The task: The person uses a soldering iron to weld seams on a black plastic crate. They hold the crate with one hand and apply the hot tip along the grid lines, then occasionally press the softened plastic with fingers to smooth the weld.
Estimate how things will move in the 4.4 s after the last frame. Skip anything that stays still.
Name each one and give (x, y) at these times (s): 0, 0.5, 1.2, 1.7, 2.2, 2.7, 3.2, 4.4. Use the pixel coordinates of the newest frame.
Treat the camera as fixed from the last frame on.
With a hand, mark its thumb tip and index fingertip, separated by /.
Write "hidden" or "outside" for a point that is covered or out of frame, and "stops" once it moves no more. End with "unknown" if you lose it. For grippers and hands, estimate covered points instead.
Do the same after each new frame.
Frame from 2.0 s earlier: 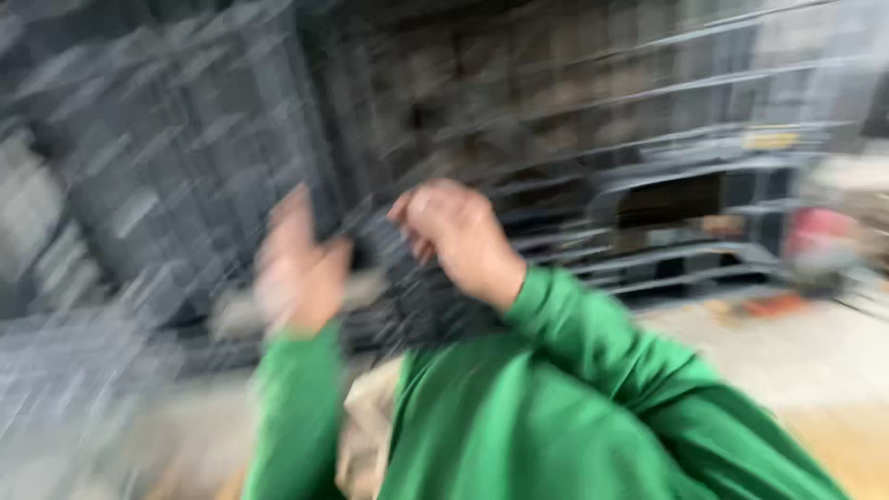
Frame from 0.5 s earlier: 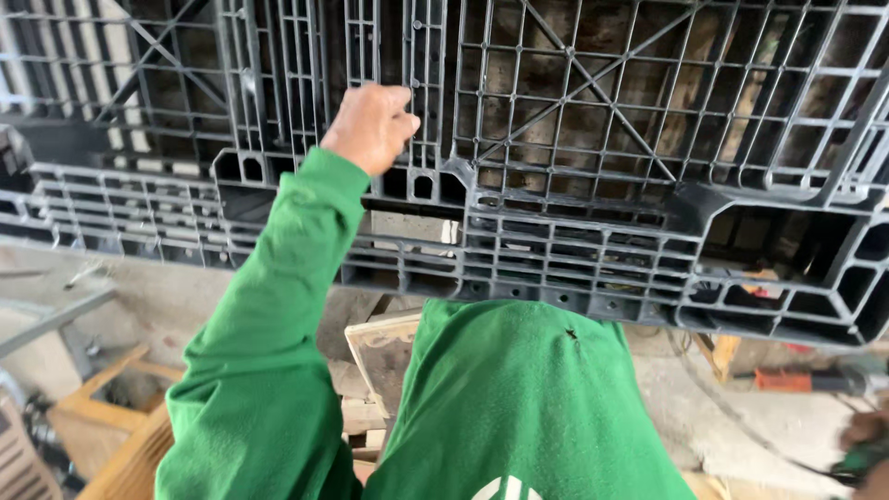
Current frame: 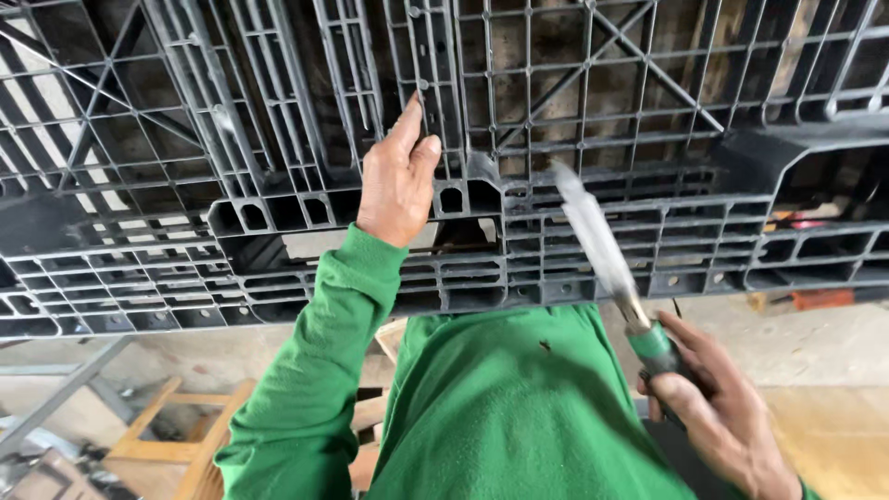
soldering iron with green and black handle: (632, 311) (575, 275) (570, 257) (576, 253) (586, 251) (602, 244) (589, 251) (603, 223)
left hand: (433, 140)/(418, 92) (438, 129)/(420, 85) (440, 121)/(426, 72) (439, 124)/(423, 77) (439, 127)/(421, 81) (429, 138)/(409, 101) (430, 133)/(412, 89) (424, 132)/(410, 88)
right hand: (664, 381)/(666, 323) (622, 306)/(602, 347) (612, 277)/(594, 326) (623, 269)/(561, 285) (629, 262)/(574, 290) (643, 260)/(586, 284) (638, 262)/(581, 290) (634, 266)/(633, 206)

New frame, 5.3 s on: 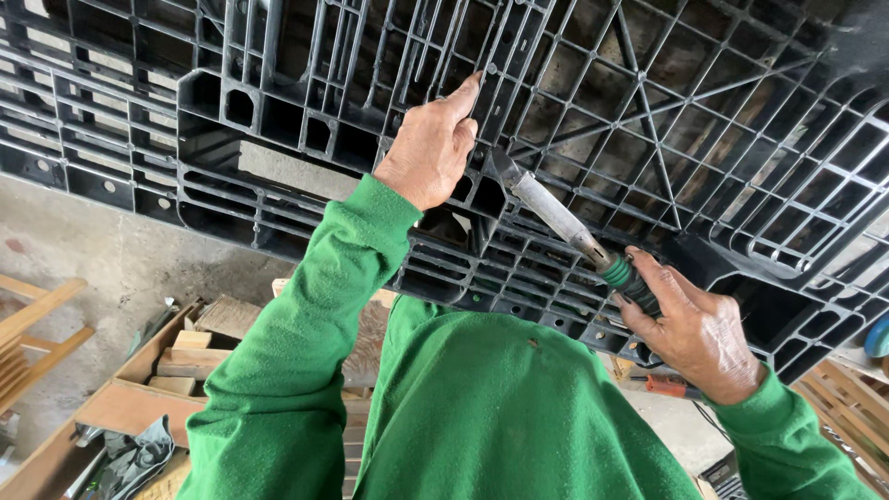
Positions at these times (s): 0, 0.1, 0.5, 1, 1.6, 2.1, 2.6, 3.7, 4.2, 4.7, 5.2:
soldering iron with green and black handle: (600, 258) (607, 255) (626, 227) (632, 212) (621, 237) (594, 270) (554, 270) (528, 276) (561, 274) (566, 271) (584, 256)
left hand: (478, 128)/(479, 72) (477, 128)/(479, 73) (478, 130)/(478, 77) (479, 132)/(482, 75) (473, 115)/(478, 68) (479, 95)/(477, 78) (481, 100)/(479, 90) (482, 106)/(484, 82) (478, 98)/(483, 71) (479, 100)/(484, 72) (478, 101)/(478, 84)
right hand: (623, 305)/(638, 250) (627, 297)/(643, 241) (656, 267)/(661, 205) (668, 255)/(666, 188) (647, 281)/(658, 218) (616, 312)/(628, 276) (562, 320)/(592, 267) (524, 325)/(558, 278) (562, 326)/(594, 277) (566, 321)/(596, 269) (594, 305)/(616, 244)

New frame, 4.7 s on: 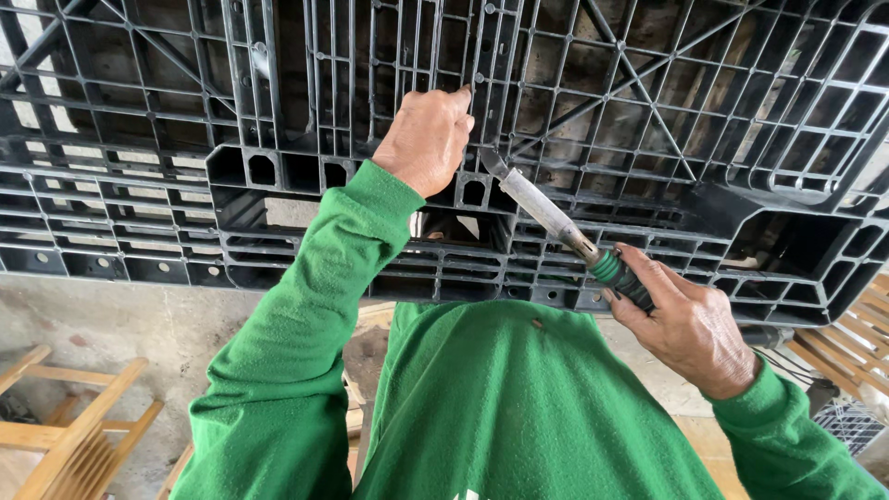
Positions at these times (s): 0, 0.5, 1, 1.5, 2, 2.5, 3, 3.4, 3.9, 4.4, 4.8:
soldering iron with green and black handle: (594, 256) (607, 237) (605, 227) (607, 231) (598, 243) (577, 246) (575, 241) (567, 241) (562, 244) (558, 250) (559, 251)
left hand: (469, 123)/(466, 96) (468, 123)/(464, 108) (450, 129)/(435, 119) (469, 117)/(459, 106) (471, 114)/(463, 106) (472, 114)/(464, 103) (474, 114)/(465, 103) (473, 112)/(465, 99) (469, 109)/(468, 86) stops
right hand: (609, 303)/(623, 246) (631, 281)/(636, 218) (630, 274)/(636, 208) (633, 282)/(644, 212) (627, 299)/(637, 230) (609, 302)/(617, 234) (605, 305)/(619, 231) (593, 305)/(613, 227) (587, 308)/(609, 236) (581, 320)/(599, 244) (585, 313)/(601, 242)

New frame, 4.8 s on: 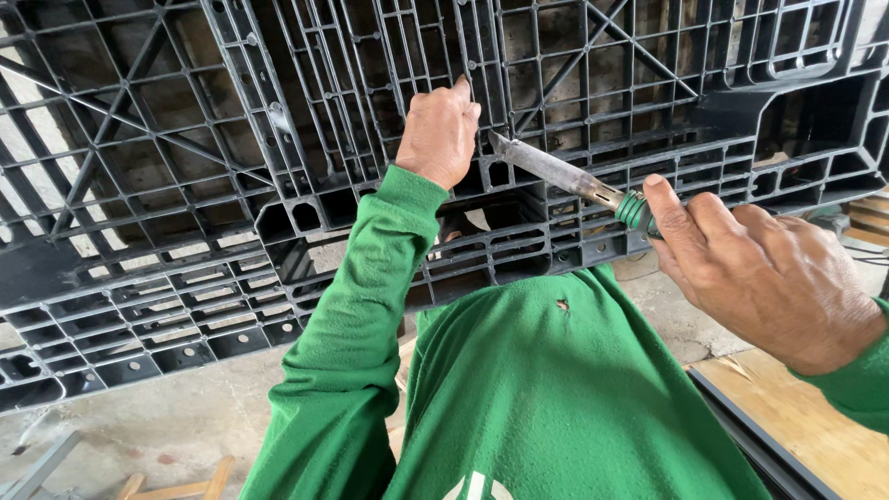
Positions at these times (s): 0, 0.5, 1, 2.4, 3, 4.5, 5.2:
soldering iron with green and black handle: (618, 203) (617, 202) (617, 202) (644, 189) (638, 176) (616, 206) (615, 206)
left hand: (478, 106)/(470, 88) (479, 108)/(471, 87) (478, 107)/(470, 87) (480, 106)/(468, 85) (479, 142)/(456, 88) (482, 169)/(447, 87) (480, 170)/(445, 86)
right hand: (665, 252)/(659, 179) (666, 248)/(662, 180) (667, 251)/(659, 178) (688, 230)/(680, 166) (684, 215)/(671, 149) (654, 246)/(654, 184) (650, 249)/(656, 188)

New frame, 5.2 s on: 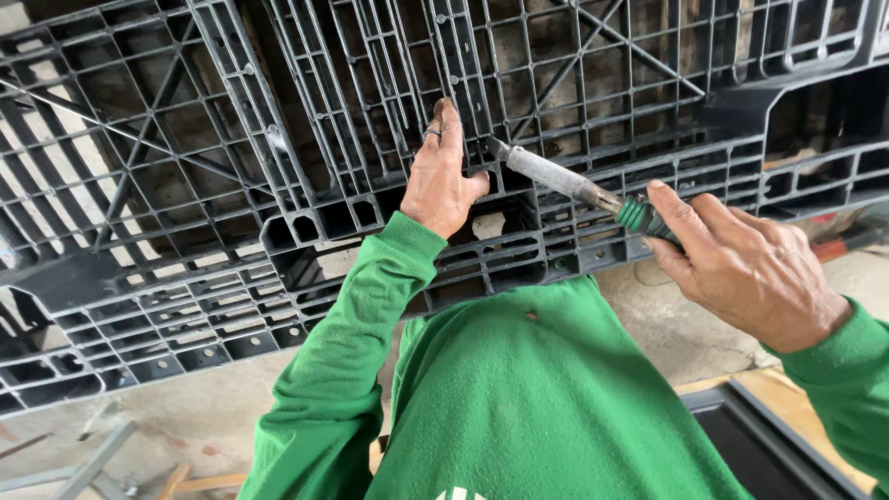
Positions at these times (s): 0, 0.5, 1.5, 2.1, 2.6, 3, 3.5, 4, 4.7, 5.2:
soldering iron with green and black handle: (618, 208) (624, 232) (611, 196) (565, 198) (569, 181) (574, 170) (592, 161) (618, 163) (610, 188) (618, 182)
left hand: (483, 178)/(443, 98) (483, 129)/(473, 132) (459, 132)/(446, 103) (436, 116)/(443, 91) (434, 118)/(438, 91) (436, 116)/(432, 92) (436, 120)/(441, 100) (437, 119)/(435, 154) (445, 117)/(455, 105) (445, 119)/(440, 159)
right hand: (658, 251)/(660, 188) (649, 275)/(639, 274) (652, 245)/(636, 182) (609, 260)/(604, 187) (609, 227)/(606, 164) (626, 218)/(613, 156) (648, 194)/(628, 134) (657, 197)/(632, 149) (643, 227)/(621, 168) (665, 214)/(642, 165)

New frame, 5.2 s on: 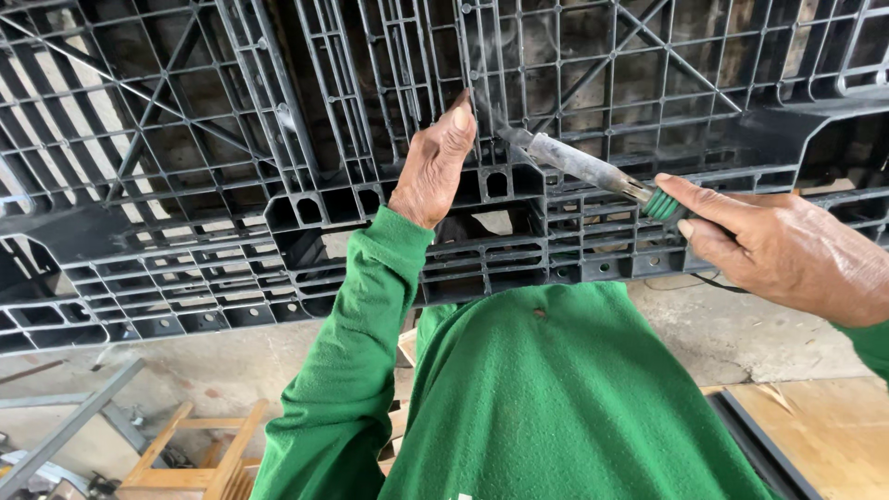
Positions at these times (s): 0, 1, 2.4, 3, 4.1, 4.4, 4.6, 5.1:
soldering iron with green and black handle: (646, 196) (665, 165) (618, 197) (630, 212) (629, 162) stops
left hand: (465, 114)/(458, 152) (471, 121)/(467, 153) (458, 103)/(465, 115) (473, 94)/(470, 79) (519, 117)/(476, 93) stops
right hand: (692, 239)/(675, 181) (714, 189)/(678, 142) (663, 262)/(648, 184) (678, 244)/(634, 238) (670, 142)/(704, 176) (668, 138)/(649, 173) (669, 138)/(626, 178) (673, 137)/(626, 177)

